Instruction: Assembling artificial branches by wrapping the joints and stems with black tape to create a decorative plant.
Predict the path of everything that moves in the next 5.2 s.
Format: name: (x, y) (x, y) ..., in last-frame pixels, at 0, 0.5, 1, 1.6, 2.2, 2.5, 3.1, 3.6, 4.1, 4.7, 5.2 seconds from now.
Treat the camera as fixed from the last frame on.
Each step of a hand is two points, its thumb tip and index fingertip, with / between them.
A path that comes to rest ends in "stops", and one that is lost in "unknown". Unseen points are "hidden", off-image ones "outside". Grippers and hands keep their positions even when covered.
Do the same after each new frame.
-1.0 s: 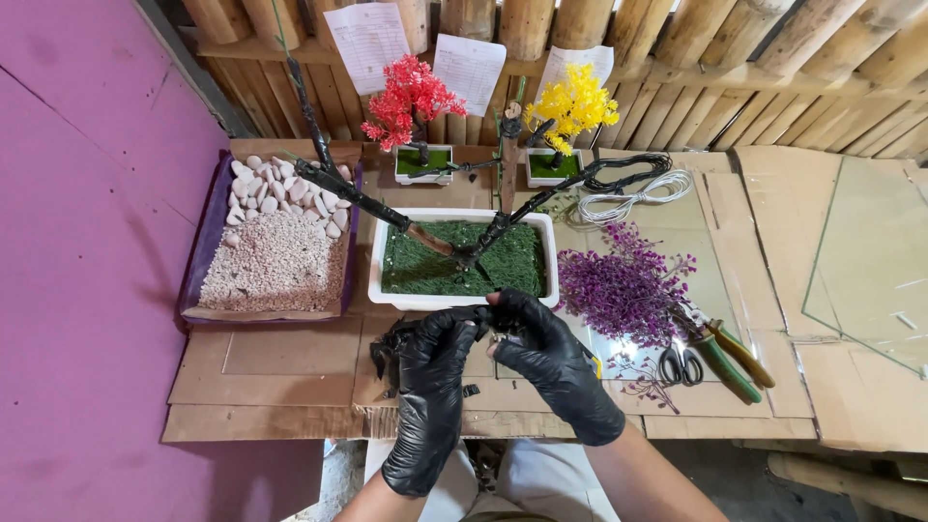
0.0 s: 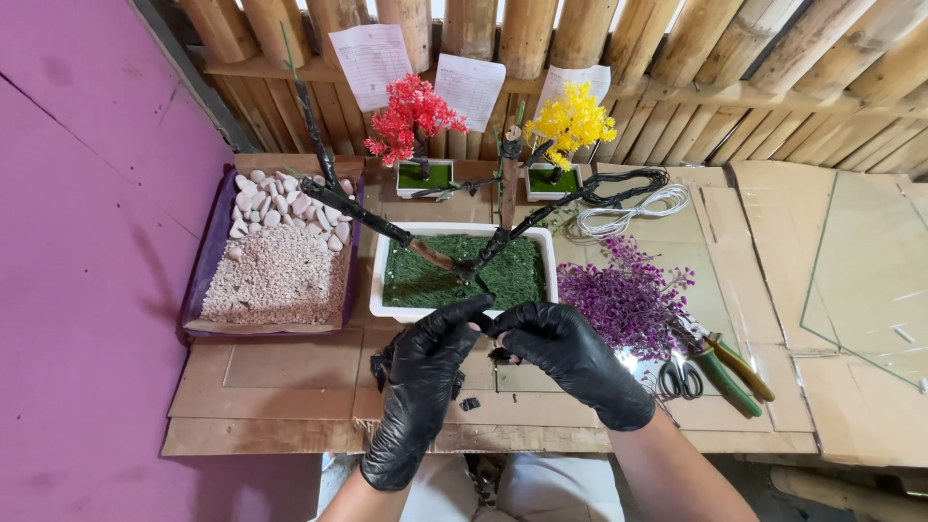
black tape strip: (486, 322) (501, 291) (512, 240) (521, 247) (536, 231) (529, 219) (515, 226) hidden hidden hidden hidden
left hand: (471, 324)/(482, 300) (489, 279)/(487, 254) (490, 224)/(483, 209) (500, 221)/(498, 207) (500, 233)/(496, 212) (500, 230)/(493, 210) (495, 214)/(493, 203) (508, 218)/(490, 204) (512, 224)/(506, 215) (512, 228)/(508, 215) (504, 233)/(504, 218)
right hand: (503, 338)/(489, 335) (511, 301)/(509, 288) (524, 258)/(528, 246) (537, 262)/(542, 255) (561, 231)/(563, 219) (562, 208)/(564, 198) (517, 184)/(523, 167) (526, 140)/(514, 163) (499, 253)/(491, 227) (469, 230)/(471, 212) (505, 248)/(496, 241)

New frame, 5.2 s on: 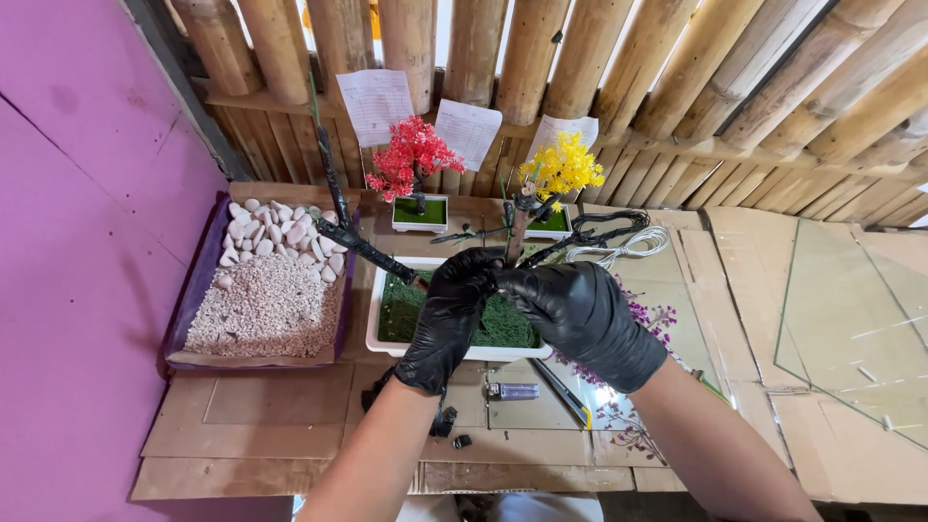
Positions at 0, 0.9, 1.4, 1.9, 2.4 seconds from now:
black tape strip: hidden (538, 260) (523, 274) (526, 267) (521, 258)
left hand: (507, 271)/(506, 256) (513, 264)/(507, 253) (510, 265)/(503, 248) (511, 261)/(504, 246) (500, 252)/(494, 244)
right hand: (515, 288)/(506, 281) (567, 268)/(564, 242) (540, 282)/(535, 273) (542, 267)/(547, 254) (536, 234)/(533, 228)

